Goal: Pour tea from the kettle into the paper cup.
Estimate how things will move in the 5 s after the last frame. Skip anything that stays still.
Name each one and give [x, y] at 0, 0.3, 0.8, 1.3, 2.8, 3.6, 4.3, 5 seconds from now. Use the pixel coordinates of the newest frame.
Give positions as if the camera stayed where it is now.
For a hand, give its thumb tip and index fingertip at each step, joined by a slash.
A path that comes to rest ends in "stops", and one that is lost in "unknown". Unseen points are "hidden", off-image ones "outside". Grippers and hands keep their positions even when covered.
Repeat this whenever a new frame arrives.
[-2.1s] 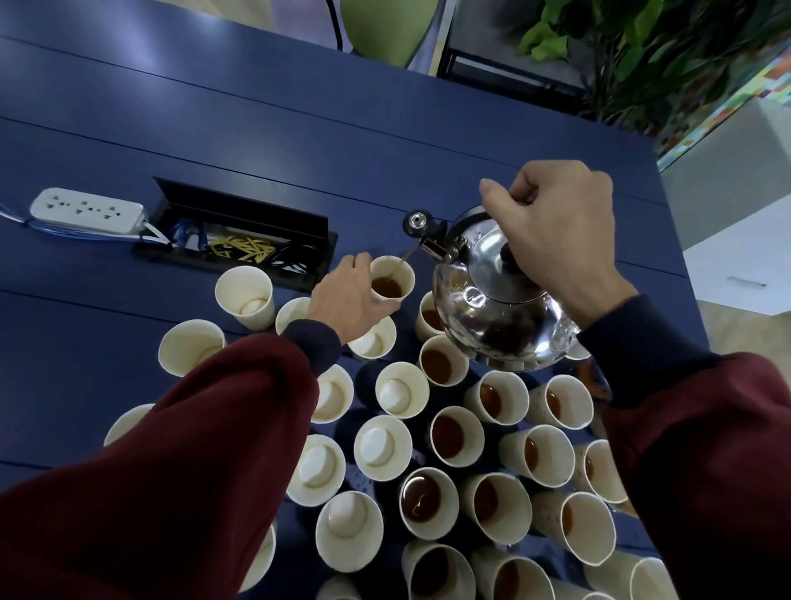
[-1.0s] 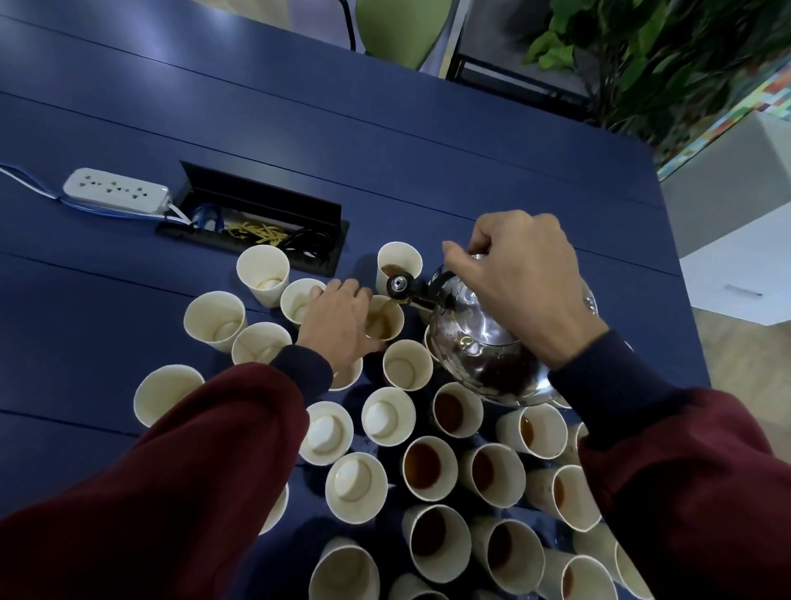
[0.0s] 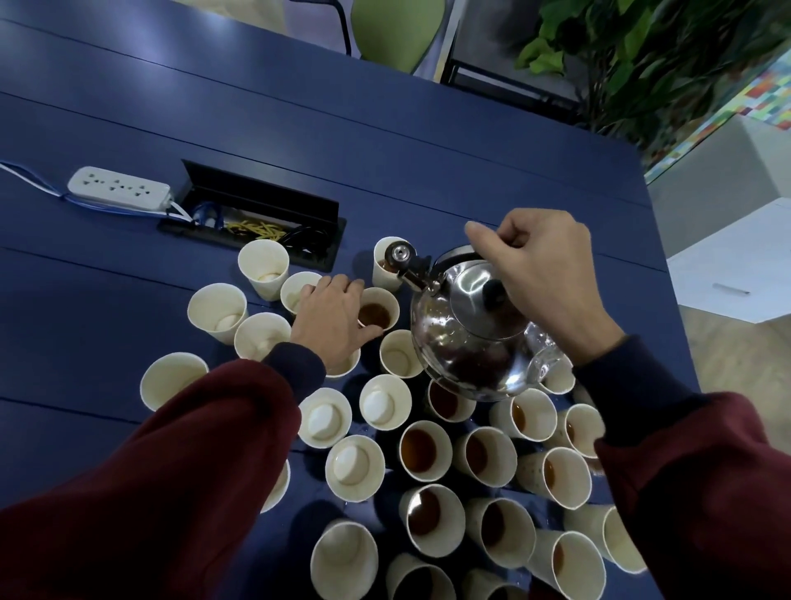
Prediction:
stainless steel kettle: [482, 324] [509, 361] [526, 423] [526, 424] [526, 468] [527, 490] [518, 491] outside
left hand: [382, 325]/[359, 285] [392, 351]/[375, 329] [401, 385]/[374, 358] [383, 367]/[365, 346] [401, 436]/[377, 392] [400, 435]/[370, 396] [391, 423]/[360, 391] [360, 508]/[343, 448]
right hand: [473, 220]/[499, 261] [508, 246]/[526, 289] [495, 307]/[522, 344] [480, 320]/[501, 344] [482, 365]/[503, 387] [457, 386]/[485, 409] [463, 381]/[487, 401] [425, 490]/[457, 516]

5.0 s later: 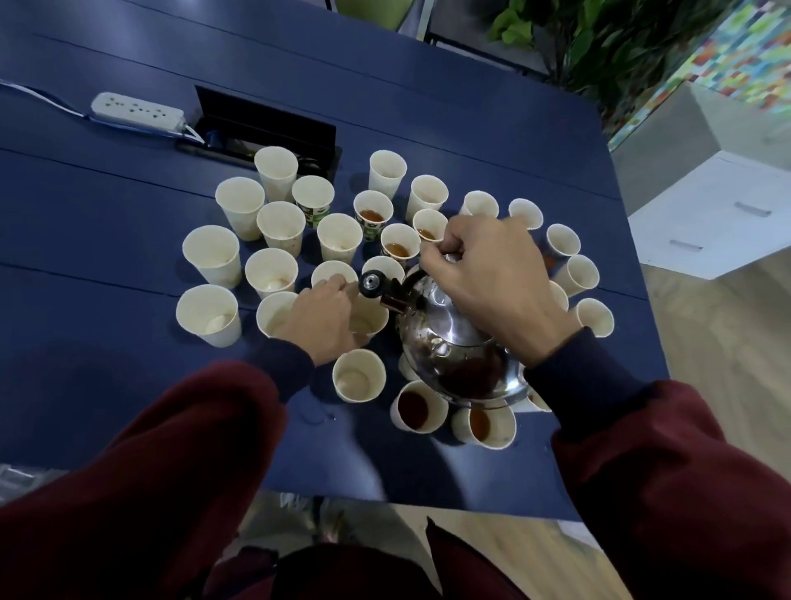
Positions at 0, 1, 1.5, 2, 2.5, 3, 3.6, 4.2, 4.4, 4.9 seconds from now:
stainless steel kettle: [466, 336] [499, 341] [487, 350] [483, 419] [481, 432] [480, 435] [441, 262] [427, 186] [422, 186] [418, 192]
left hand: [371, 336]/[355, 298] [381, 346]/[361, 320] [333, 374]/[342, 333] [375, 404]/[350, 364] [369, 418]/[345, 371] [375, 414]/[341, 364] [328, 257]/[310, 239] [353, 249]/[326, 217] stops
right hand: [426, 237]/[448, 262] [429, 256]/[454, 272] [447, 262]/[472, 288] [419, 330]/[450, 350] [410, 340]/[442, 358] [446, 317]/[471, 348] [433, 181]/[445, 190] [406, 117]/[422, 145] [396, 118]/[412, 146] [380, 122]/[398, 155]

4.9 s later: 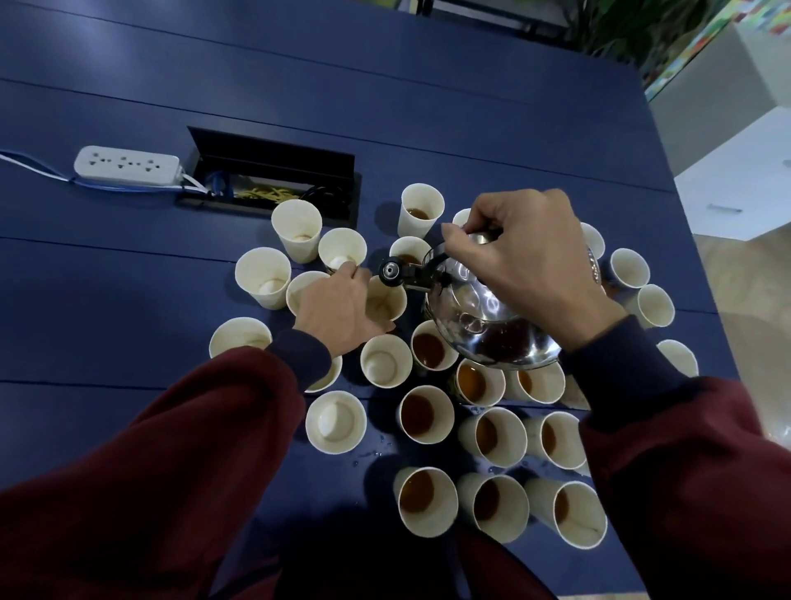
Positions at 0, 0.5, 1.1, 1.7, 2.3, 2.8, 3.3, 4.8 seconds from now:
stainless steel kettle: [501, 299] [500, 315] [490, 332] [514, 368] [540, 383] [540, 386] [508, 414] [485, 505]
left hand: [396, 320]/[366, 278] [395, 317]/[368, 277] [395, 324]/[368, 278] [389, 376]/[367, 334] [396, 383]/[375, 337] [398, 381]/[371, 340] [362, 388]/[332, 361] [359, 465]/[324, 405]
right hand: [447, 217]/[466, 244] [443, 226]/[461, 251] [475, 218]/[496, 262] [458, 286]/[485, 312] [459, 309]/[486, 328] [456, 308]/[490, 330] [477, 297]/[518, 350] [385, 408]/[446, 451]

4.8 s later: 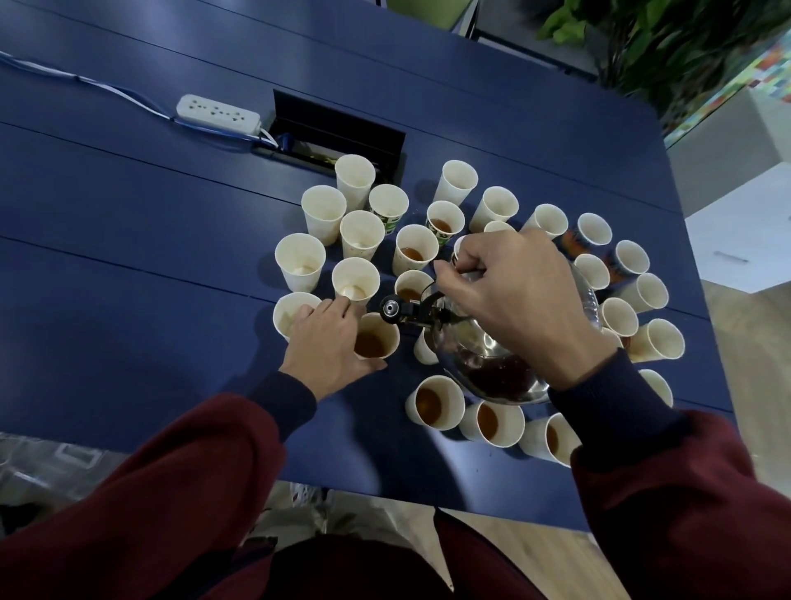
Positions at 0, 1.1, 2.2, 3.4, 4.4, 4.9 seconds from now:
stainless steel kettle: [504, 329] [368, 237] [93, 283] [138, 268] [135, 269] [193, 240]
left hand: [387, 361]/[362, 311] [367, 159]/[376, 204] [188, 216]/[151, 241] [262, 243]/[228, 257] [249, 228]/[223, 243] [290, 163]/[266, 185]
right hand: [438, 255]/[480, 287] [364, 151]/[352, 165] [272, 338]/[308, 291] [266, 330]/[292, 293] [293, 337]/[321, 286] [336, 299]/[374, 273]

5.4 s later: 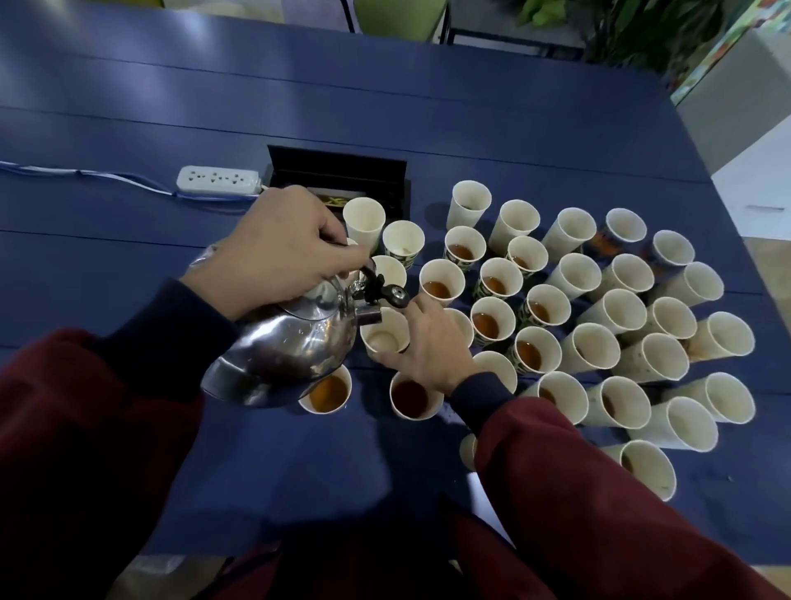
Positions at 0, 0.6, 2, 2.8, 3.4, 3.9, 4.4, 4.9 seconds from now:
stainless steel kettle: [279, 329] [283, 318] [292, 328] [284, 248] [302, 231] [297, 232] [300, 244] [315, 198]
left hand: [368, 249]/[350, 270] [379, 250]/[355, 269] [374, 230]/[356, 256] [376, 165]/[356, 189] [400, 173]/[374, 194] [401, 189]/[371, 204] [388, 172]/[371, 191] [390, 120]/[376, 140]
right hand: [374, 356]/[399, 319] [373, 355]/[394, 316] [379, 346]/[398, 304] [375, 299]/[400, 263] [377, 295]/[399, 263] [378, 295]/[400, 264] [387, 294]/[402, 250] [407, 263]/[418, 223]

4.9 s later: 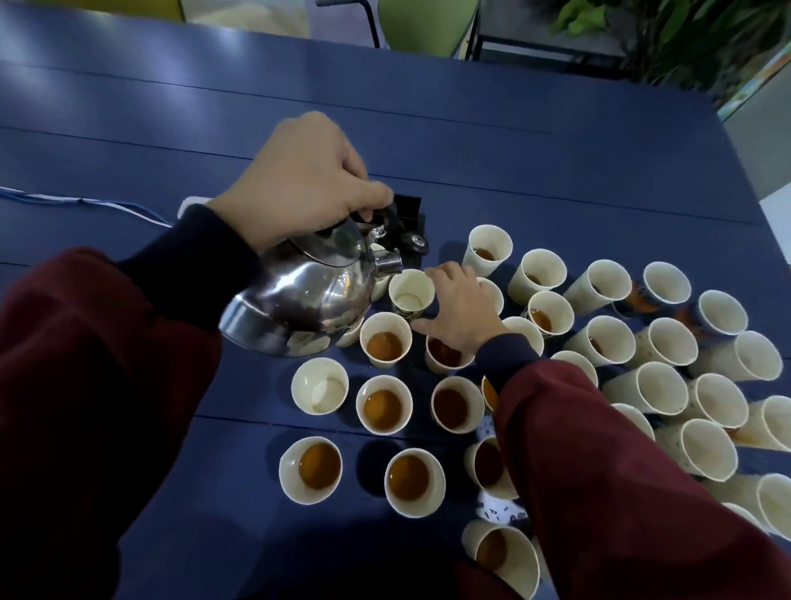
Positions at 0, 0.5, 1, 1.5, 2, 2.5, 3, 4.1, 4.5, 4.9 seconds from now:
stainless steel kettle: [299, 280] [330, 256] [324, 240] [321, 243] [325, 257] [248, 261] [233, 219] [249, 203] [244, 232] [206, 278]
left hand: [391, 189]/[373, 213] [433, 190]/[413, 211] [443, 202]/[414, 209] [442, 204]/[409, 208] [428, 196]/[400, 214] [335, 168]/[320, 190] [348, 166]/[313, 181] [373, 187]/[343, 197] [340, 168]/[312, 185] [301, 197]/[284, 215]
right hand: [413, 320]/[427, 273] [401, 306]/[423, 268] [400, 310]/[422, 271] [404, 313]/[430, 278] [409, 314]/[437, 270] [380, 292]/[408, 249] [352, 280]/[378, 249] [350, 284]/[376, 253] [366, 286]/[392, 245] [362, 315]/[379, 280]

